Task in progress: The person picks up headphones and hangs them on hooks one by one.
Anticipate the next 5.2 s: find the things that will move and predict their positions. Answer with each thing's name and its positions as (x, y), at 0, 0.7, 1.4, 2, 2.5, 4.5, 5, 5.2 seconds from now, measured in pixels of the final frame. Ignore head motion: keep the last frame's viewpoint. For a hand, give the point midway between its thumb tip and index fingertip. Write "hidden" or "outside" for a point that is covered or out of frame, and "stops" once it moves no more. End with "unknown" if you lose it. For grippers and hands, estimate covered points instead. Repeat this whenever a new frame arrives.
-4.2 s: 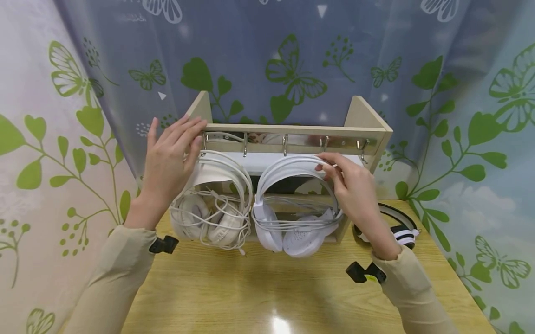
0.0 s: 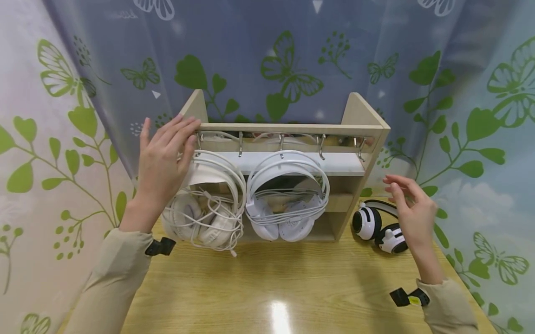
right hand: (383, 179) (401, 190) (406, 197) (407, 200) (408, 210) (407, 210) (410, 215) (410, 216)

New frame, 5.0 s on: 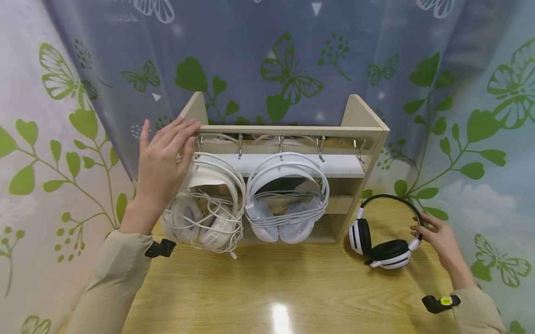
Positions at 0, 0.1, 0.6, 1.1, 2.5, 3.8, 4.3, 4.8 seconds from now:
black and white headphones: (385, 236) (385, 236) (383, 238) (383, 239) (406, 238) (405, 233) (400, 231) (392, 227)
right hand: (410, 216) (411, 217) (405, 219) (409, 218) (435, 211) (435, 198) (432, 196) (423, 190)

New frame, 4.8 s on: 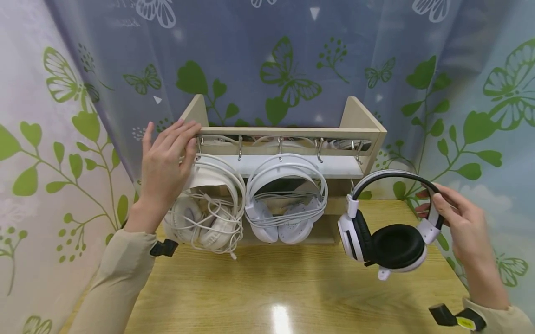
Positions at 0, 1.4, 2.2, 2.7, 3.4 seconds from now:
black and white headphones: (390, 226) (375, 212) (370, 204) (367, 202) (366, 201)
right hand: (420, 190) (400, 172) (394, 170) stops

